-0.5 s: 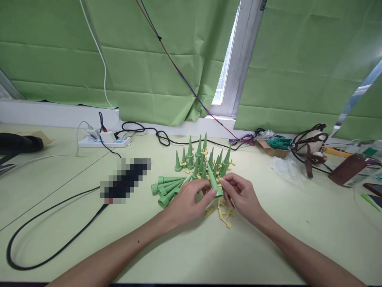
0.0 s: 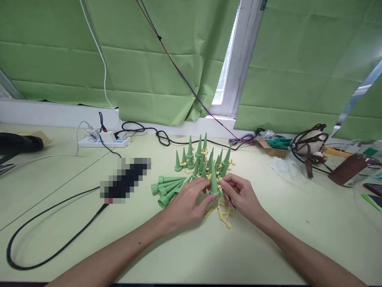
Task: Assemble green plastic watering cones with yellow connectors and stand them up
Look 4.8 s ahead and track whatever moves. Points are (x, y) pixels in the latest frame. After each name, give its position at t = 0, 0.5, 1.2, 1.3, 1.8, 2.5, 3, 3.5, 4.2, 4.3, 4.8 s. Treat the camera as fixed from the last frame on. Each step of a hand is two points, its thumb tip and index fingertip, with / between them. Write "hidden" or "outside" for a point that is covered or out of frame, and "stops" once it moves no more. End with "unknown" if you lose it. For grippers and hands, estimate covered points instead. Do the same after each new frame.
green plastic watering cone: (214, 183) (217, 184) (217, 182) (218, 182) (216, 191) (216, 193) (215, 191) (215, 189) (215, 188) (214, 187) (213, 185)
left hand: (215, 194)/(211, 196) (211, 194)/(218, 188) (212, 186)/(207, 196) (212, 185)/(208, 199) (213, 184)/(206, 200) (216, 191)/(207, 194) (215, 192)/(207, 193) (209, 192)/(211, 191) (210, 180)/(206, 196) (212, 182)/(208, 196) (214, 186)/(212, 193)

